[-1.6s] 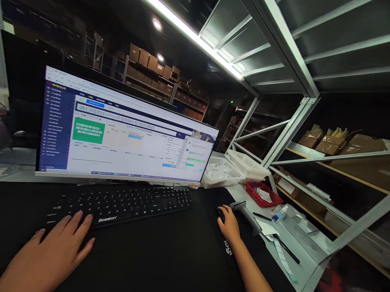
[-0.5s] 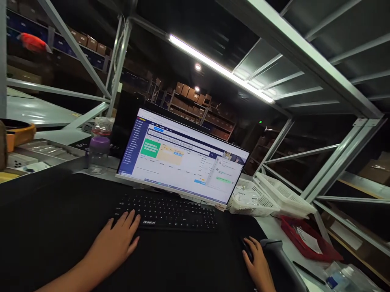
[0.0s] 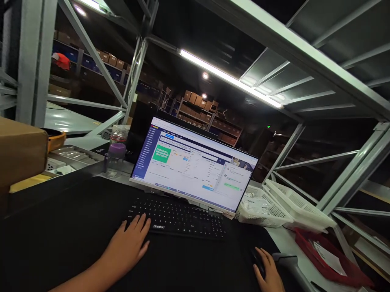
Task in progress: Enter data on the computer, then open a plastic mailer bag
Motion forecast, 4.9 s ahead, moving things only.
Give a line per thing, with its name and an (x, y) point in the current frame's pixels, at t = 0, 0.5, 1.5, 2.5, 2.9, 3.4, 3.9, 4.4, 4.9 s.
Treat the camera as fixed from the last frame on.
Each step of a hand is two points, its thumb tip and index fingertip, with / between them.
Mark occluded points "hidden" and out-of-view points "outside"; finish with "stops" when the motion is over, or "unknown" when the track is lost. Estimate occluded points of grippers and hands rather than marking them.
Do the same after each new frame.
left hand: (143, 236)/(150, 220) (143, 236)/(150, 219) (144, 237)/(150, 220) (144, 236)/(150, 220) (143, 236)/(150, 220) (148, 226)/(150, 220) (148, 226)/(146, 215) (145, 223)/(140, 214) (148, 224)/(146, 211)
right hand: (255, 264)/(254, 249) (256, 265)/(253, 252) (257, 267)/(253, 252) (256, 266)/(253, 252) (256, 266)/(255, 250) (229, 253)/(229, 238) (161, 224)/(167, 213) (163, 221)/(165, 214) (176, 222)/(174, 211)

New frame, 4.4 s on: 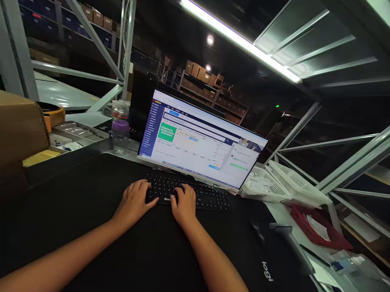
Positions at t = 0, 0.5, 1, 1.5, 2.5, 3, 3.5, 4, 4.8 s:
left hand: (155, 196)/(150, 188) (159, 197)/(155, 186) (157, 203)/(164, 195) (155, 204)/(161, 195) (156, 206)/(163, 196) (159, 203)/(160, 189) (155, 201)/(150, 186) (157, 200)/(151, 192) (158, 203)/(164, 196)
right hand: (172, 195)/(174, 189) (184, 196)/(182, 187) (176, 199)/(172, 190) (194, 189)/(197, 182) (192, 190)/(196, 183) (184, 194)/(185, 185) (173, 196)/(173, 190) (181, 196)/(179, 188) (176, 201)/(177, 189)

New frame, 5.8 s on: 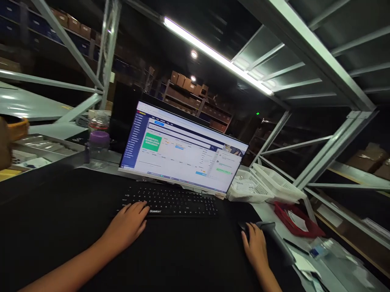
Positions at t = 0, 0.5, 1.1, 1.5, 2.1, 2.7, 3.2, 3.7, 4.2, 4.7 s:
right hand: (204, 205)/(207, 199) (191, 208)/(191, 201) (226, 216)/(225, 209) (251, 232)/(253, 226) (242, 232)/(240, 222) (242, 232)/(240, 221) (201, 226)/(199, 210) (188, 206)/(190, 194) (238, 225)/(239, 217) (246, 235)/(248, 225)

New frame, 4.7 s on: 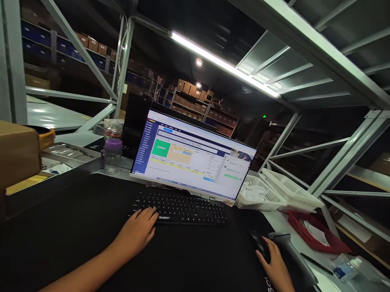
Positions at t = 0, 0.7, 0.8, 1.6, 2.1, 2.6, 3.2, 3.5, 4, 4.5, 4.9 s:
right hand: (260, 248)/(262, 237) (258, 244)/(257, 232) (257, 243)/(255, 232) (256, 244)/(252, 234) (257, 242)/(255, 234) (257, 242)/(255, 233) (258, 242)/(256, 231) stops

